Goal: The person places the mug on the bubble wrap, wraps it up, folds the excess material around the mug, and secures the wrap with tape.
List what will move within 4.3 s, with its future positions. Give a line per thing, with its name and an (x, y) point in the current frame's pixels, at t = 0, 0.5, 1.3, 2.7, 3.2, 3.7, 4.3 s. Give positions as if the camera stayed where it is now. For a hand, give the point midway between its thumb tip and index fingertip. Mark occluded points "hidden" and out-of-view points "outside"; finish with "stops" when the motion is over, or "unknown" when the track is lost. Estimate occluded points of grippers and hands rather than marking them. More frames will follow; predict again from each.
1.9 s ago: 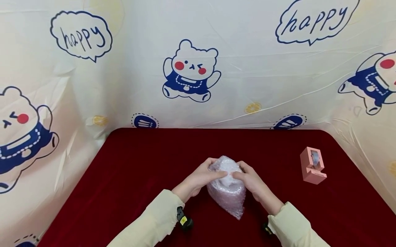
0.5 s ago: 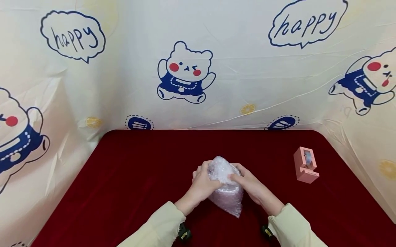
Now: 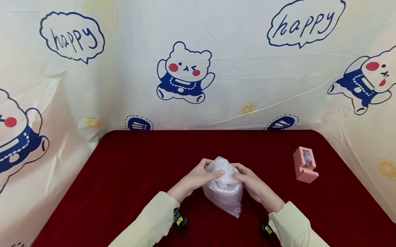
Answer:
left hand: (213, 166) (214, 169) (216, 171) stops
right hand: (223, 172) (224, 171) (224, 174) (224, 178) (224, 179) (230, 173) (286, 163)

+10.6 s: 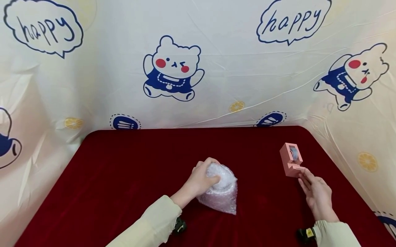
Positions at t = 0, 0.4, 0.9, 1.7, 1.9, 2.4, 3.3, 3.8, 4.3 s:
strip of clear tape: hidden hidden (300, 171) (273, 179) (247, 191) (235, 196) (240, 188) (247, 181) (240, 178)
right hand: (303, 174) (301, 175) (300, 176) (275, 184) (250, 193) (236, 199) (240, 191) (244, 184) (237, 181)

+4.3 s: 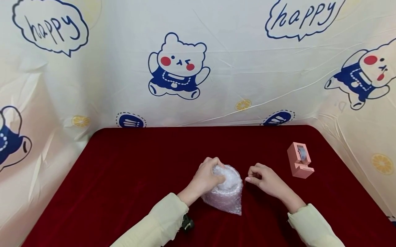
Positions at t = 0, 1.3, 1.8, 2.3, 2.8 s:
strip of clear tape: (246, 178) (238, 172) hidden hidden hidden
right hand: (243, 181) (231, 179) (233, 173) (232, 173) unknown

